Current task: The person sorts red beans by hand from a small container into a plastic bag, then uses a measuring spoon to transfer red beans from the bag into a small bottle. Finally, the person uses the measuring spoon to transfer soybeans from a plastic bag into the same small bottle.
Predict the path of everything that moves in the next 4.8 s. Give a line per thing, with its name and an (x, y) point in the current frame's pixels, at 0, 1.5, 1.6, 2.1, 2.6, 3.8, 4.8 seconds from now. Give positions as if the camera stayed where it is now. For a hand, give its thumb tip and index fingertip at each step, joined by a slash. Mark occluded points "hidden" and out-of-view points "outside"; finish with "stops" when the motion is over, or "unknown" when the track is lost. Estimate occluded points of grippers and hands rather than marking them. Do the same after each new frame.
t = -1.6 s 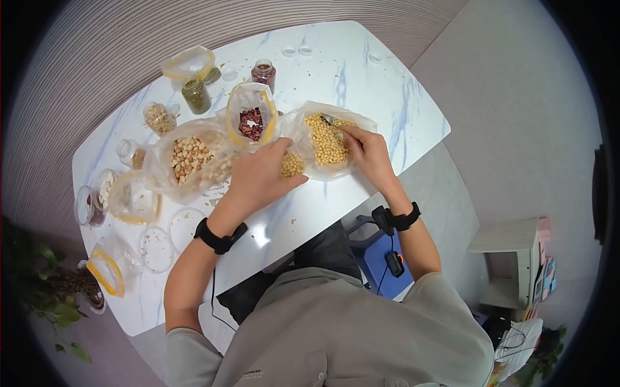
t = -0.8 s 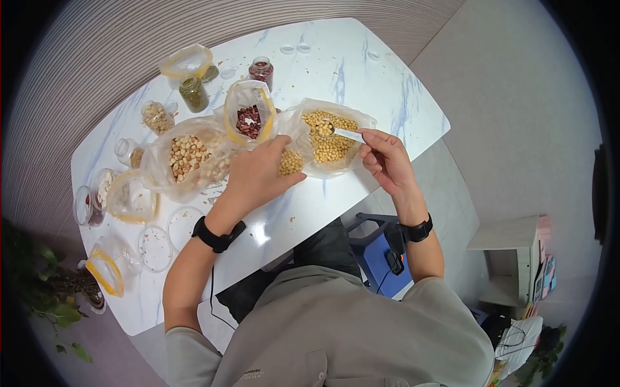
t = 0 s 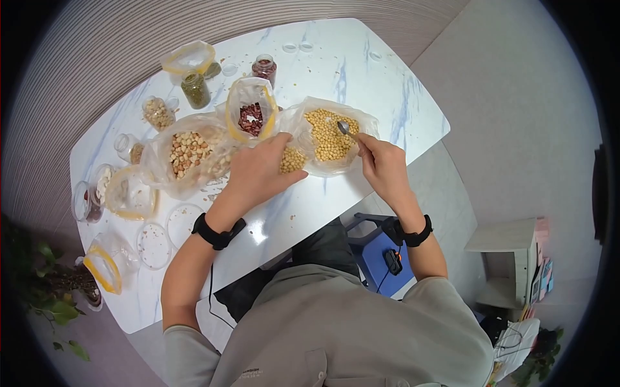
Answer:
metal measuring spoon: (351, 134) (319, 144) (326, 139) (342, 135) (339, 133) (340, 139) (314, 150)
small clear bottle of soybeans: (294, 157) (294, 155) (293, 155) (284, 164) (259, 177) (271, 155) (284, 160)
left hand: (300, 174)/(287, 139) (300, 173)/(285, 139) (300, 173)/(285, 139) (284, 184)/(276, 150) (249, 196)/(263, 164) (271, 179)/(265, 144) (294, 178)/(277, 146)
right hand: (362, 147)/(357, 136) (344, 168)/(332, 151) (348, 163)/(339, 147) (357, 146)/(352, 137) (351, 147)/(347, 137) (361, 143)/(350, 140) (341, 178)/(327, 161)

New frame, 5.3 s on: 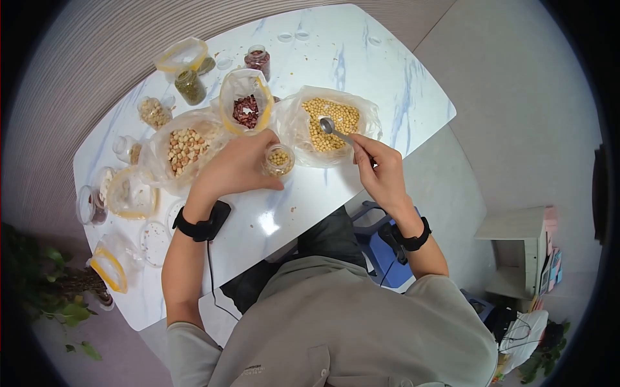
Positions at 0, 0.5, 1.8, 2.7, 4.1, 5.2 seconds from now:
metal measuring spoon: (338, 134) (348, 141) (358, 130) (353, 126) (341, 139) (345, 125)
left hand: (281, 183)/(273, 144) (288, 132)/(278, 135) (279, 113)/(284, 103) (287, 134)/(303, 133) (286, 130)/(301, 136) (297, 171)/(285, 138)
right hand: (358, 148)/(351, 136) (364, 153)/(357, 142) (373, 139)/(366, 130) (379, 131)/(366, 127) (357, 137)/(351, 137) (374, 125)/(361, 122)

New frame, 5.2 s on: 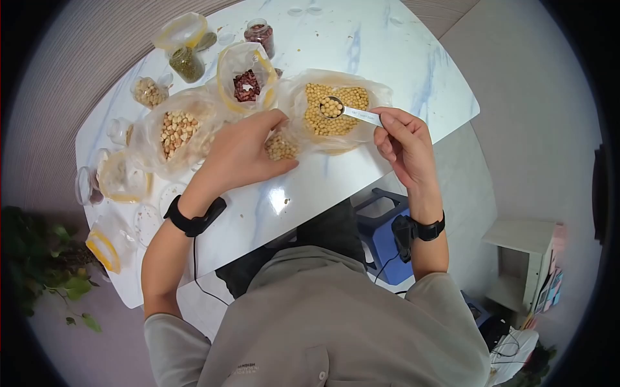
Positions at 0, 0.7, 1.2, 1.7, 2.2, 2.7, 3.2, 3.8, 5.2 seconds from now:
metal measuring spoon: (351, 112) (329, 116) (347, 106) (335, 121) (349, 112) (323, 119) (351, 108) (334, 126) (346, 101)
small clear bottle of soybeans: (282, 144) (292, 133) (289, 137) (286, 137) (285, 131) stops
left hand: (291, 161)/(281, 123) (301, 150)/(283, 116) (290, 157)/(281, 123) (292, 157)/(282, 122) (294, 152)/(280, 115) stops
right hand: (384, 115)/(370, 110) (359, 132)/(352, 116) (367, 125)/(361, 110) (356, 124)/(345, 122) (379, 116)/(366, 113) (351, 139)/(342, 118) (369, 129)/(363, 111) (359, 124)/(349, 125) (366, 127)/(359, 107)

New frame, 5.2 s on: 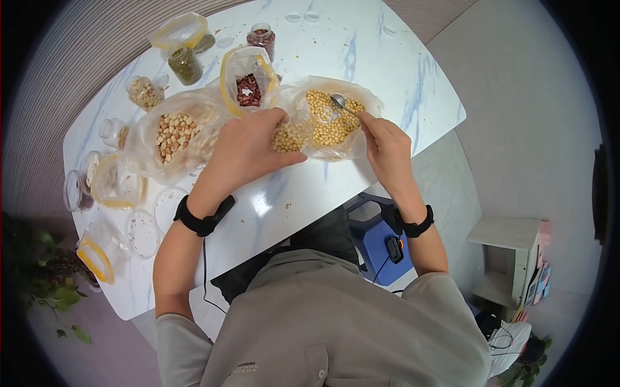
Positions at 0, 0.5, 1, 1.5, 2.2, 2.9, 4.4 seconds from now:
metal measuring spoon: (347, 108) (326, 103) (335, 131) (351, 112) (335, 114) (345, 120) (341, 109)
right hand: (365, 134)/(360, 115) (349, 123)/(338, 107) (357, 129)/(347, 129) (382, 115)/(368, 113) (362, 150)/(354, 127) (363, 132)/(357, 122) (366, 132)/(360, 113)

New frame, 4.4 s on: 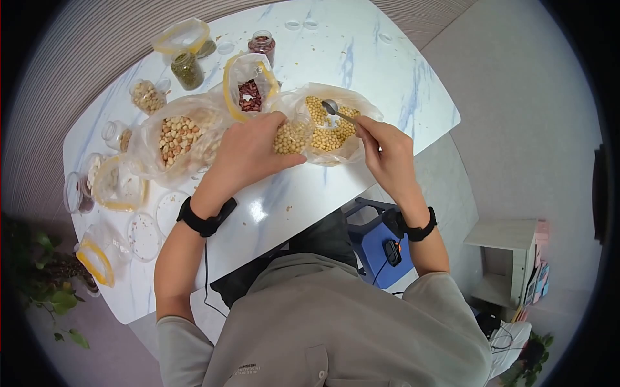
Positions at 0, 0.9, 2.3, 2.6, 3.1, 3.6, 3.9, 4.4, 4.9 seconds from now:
metal measuring spoon: (340, 114) (336, 132) (349, 139) (331, 140) (347, 123) (314, 139) (320, 131) (348, 126) (347, 131)
small clear bottle of soybeans: (292, 135) (292, 136) (274, 151) (276, 151) (280, 148) (283, 146) (280, 151) (276, 158) (276, 158)
left hand: (298, 158)/(281, 125) (297, 158)/(280, 124) (272, 171)/(279, 137) (272, 174)/(280, 138) (281, 176)/(271, 139) (288, 172)/(271, 139) (283, 181)/(271, 139) (266, 128)/(261, 131) (274, 126)/(275, 110)
right hand: (364, 136)/(358, 118) (358, 129)/(348, 129) (363, 145)/(358, 138) (352, 133)/(343, 136) (375, 122)/(364, 122) (342, 157)/(337, 138) (351, 163)/(343, 144) (363, 147)/(358, 130) (362, 153)/(358, 138)

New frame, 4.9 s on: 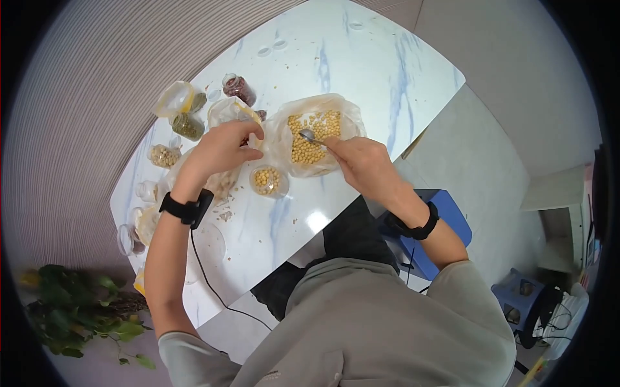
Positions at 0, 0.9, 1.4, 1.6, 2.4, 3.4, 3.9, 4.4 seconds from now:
metal measuring spoon: (316, 139) (324, 137) (321, 137) (333, 130) (321, 113) (296, 145) (285, 158) (315, 145)
clear plastic bag of soybeans: (314, 135) (313, 132) (314, 134) (313, 125) (307, 131) (299, 132) stops
left hand: (256, 155)/(254, 141) (274, 124)/(276, 116) (279, 142)/(279, 133) (279, 125)/(276, 119) (276, 150)/(275, 124) (282, 195)/(264, 166) (284, 190)/(265, 165) (288, 198)/(276, 165)
right hand: (339, 154)/(327, 142) (341, 148)/(333, 137) (335, 146)/(330, 138) (351, 145)/(341, 132) (333, 117)/(326, 105) (324, 135)/(313, 137) (327, 174)/(304, 161) (331, 150)/(326, 142)

